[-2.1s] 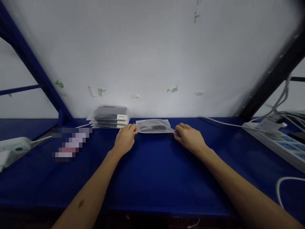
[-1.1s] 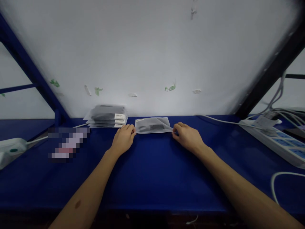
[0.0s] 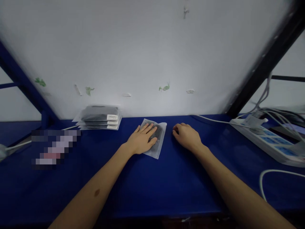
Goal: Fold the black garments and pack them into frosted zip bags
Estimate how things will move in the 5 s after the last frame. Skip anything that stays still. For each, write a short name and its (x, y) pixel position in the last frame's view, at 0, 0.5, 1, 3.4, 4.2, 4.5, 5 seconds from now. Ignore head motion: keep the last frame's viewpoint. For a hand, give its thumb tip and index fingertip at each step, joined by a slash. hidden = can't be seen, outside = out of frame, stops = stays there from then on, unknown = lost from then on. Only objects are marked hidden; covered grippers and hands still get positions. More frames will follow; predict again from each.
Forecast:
frosted zip bag: (153, 139) (149, 151) (149, 150) hidden (145, 109) (160, 109) (163, 109)
stack of packed frosted zip bags: (99, 118) (99, 118) (99, 118) hidden (145, 117) (160, 117) (163, 117)
left hand: (156, 138)/(157, 128) (149, 134)/(148, 134) (136, 132)/(136, 133) unknown

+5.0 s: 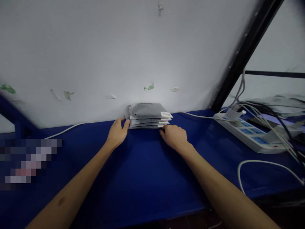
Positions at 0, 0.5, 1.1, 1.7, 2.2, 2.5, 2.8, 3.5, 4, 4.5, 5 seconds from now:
frosted zip bag: (149, 110) (149, 110) (149, 110) (149, 111) (128, 133) (128, 150) (128, 159) (130, 177) (131, 174) (128, 173) (127, 167)
left hand: (128, 120)/(125, 120) (117, 142)/(116, 136) (117, 143)/(116, 136) (117, 143)/(116, 137) (111, 132)/(112, 126) (120, 142)/(121, 132) (122, 147)/(124, 144) (140, 160)/(141, 143) (143, 161)/(142, 143) (142, 160)/(140, 142) (135, 155)/(133, 139)
right hand: (162, 130)/(165, 132) (158, 134)/(163, 134) (158, 135)/(163, 135) (168, 122)/(168, 116) (126, 156)/(127, 155) (127, 154)/(130, 155) (144, 137)/(144, 139) (142, 138)/(144, 141) (144, 148)/(148, 154) (147, 185)/(154, 197) (150, 139)/(151, 140)

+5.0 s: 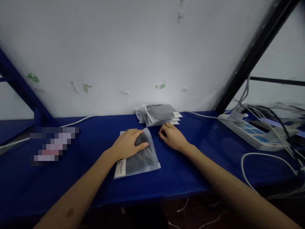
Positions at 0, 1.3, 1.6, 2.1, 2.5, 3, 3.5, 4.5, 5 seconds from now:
frosted zip bag: (137, 156) (136, 156) (139, 157) (140, 157) (143, 154) (127, 154) (110, 152) (95, 147) (95, 147)
black garment: hidden hidden hidden (142, 157) (154, 148) (166, 138) (154, 142) (157, 138) (155, 140)
left hand: (147, 144)/(144, 131) (147, 143)/(143, 132) (150, 144)/(147, 132) (149, 143)/(147, 131) (150, 144)/(146, 130) (135, 140)/(140, 136) (130, 135)/(127, 136) (144, 147)/(140, 137) (144, 148)/(142, 137)
right hand: (160, 132)/(160, 134) (160, 135)/(159, 137) (151, 136)/(152, 136) (143, 137)/(146, 141) unknown

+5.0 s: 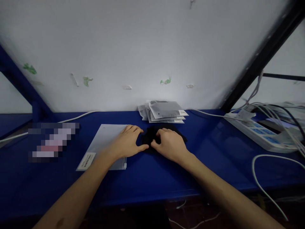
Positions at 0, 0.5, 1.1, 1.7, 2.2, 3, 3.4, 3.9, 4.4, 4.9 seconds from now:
black garment: (160, 137) (156, 139) (164, 138) (160, 138) (159, 137) (158, 135) (158, 135) (167, 136) (166, 152) (169, 154)
left hand: (148, 146)/(145, 134) (147, 145)/(150, 141) (140, 135)/(136, 135) (137, 134)/(136, 135) (135, 133)/(134, 132) (128, 127)/(128, 127) (127, 127)/(128, 127) (127, 131)/(127, 130) (120, 173)/(126, 169) (121, 173)/(127, 168)
right hand: (154, 139)/(157, 138) (157, 135)/(159, 136) (196, 127)/(195, 123) (187, 132)/(184, 132) (187, 130)/(184, 129) (191, 124)/(189, 122) (191, 124)/(189, 123) (211, 130)/(207, 126) (215, 168)/(210, 165) (222, 171)/(212, 166)

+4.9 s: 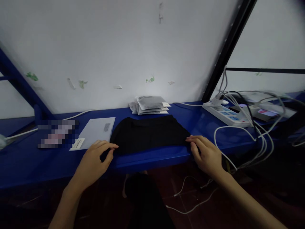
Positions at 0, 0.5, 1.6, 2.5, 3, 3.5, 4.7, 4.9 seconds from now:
black garment: (151, 134) (149, 136) (151, 143) (149, 139) (151, 141) (151, 142) (151, 144) (151, 145)
left hand: (114, 150)/(118, 148) (113, 149)/(116, 148) (131, 129)/(132, 130) (132, 123)/(132, 122) (131, 125)/(132, 123) (132, 126)/(133, 125) (129, 120)/(130, 122) (130, 121)/(130, 122)
right hand: (192, 144)/(186, 142) (192, 146)/(186, 143) (175, 125)/(170, 125) (164, 118)/(162, 119) (164, 118)/(163, 119) (165, 118)/(163, 120) (166, 115)/(166, 116) (166, 116)/(165, 117)

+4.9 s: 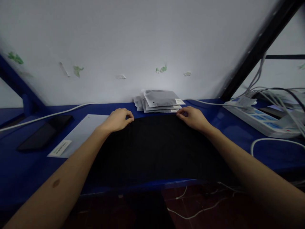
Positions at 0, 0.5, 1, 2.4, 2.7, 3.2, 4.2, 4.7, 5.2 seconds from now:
black garment: (157, 149) (158, 143) (158, 144) (158, 147) (157, 147) (157, 146) (155, 148) (155, 152) (155, 144)
left hand: (133, 119)/(133, 120) (132, 114)/(133, 115) (132, 115)/(135, 114) (140, 130)/(138, 128) (140, 130)/(138, 128) (140, 130)/(139, 128) (110, 173)/(112, 165) (104, 185)/(106, 172) (96, 139)/(99, 138)
right hand: (178, 115)/(177, 116) (181, 109)/(181, 112) (183, 113)/(181, 111) (180, 121)/(179, 121) (180, 121)/(179, 121) (180, 121)/(178, 121) (213, 166)/(206, 160) (224, 177)/(215, 172) (213, 132)/(207, 129)

